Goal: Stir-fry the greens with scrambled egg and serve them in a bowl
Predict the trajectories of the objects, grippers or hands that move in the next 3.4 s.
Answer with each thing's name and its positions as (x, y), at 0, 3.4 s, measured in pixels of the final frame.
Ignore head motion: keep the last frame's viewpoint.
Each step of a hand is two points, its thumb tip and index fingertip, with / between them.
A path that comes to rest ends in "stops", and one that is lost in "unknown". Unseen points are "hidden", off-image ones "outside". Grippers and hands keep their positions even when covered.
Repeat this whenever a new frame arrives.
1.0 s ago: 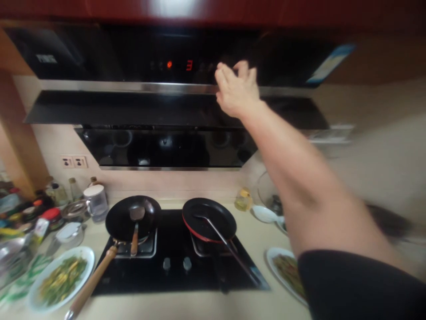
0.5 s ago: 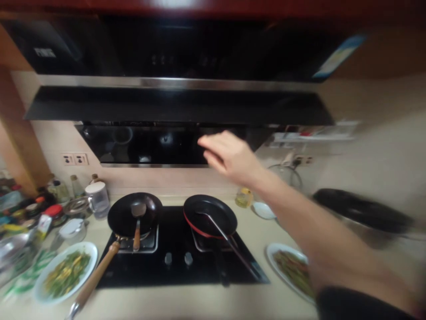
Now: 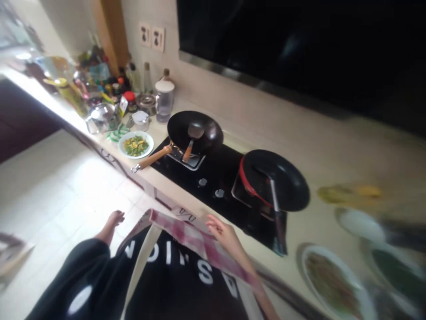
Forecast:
left hand: (127, 215)/(125, 218) outside

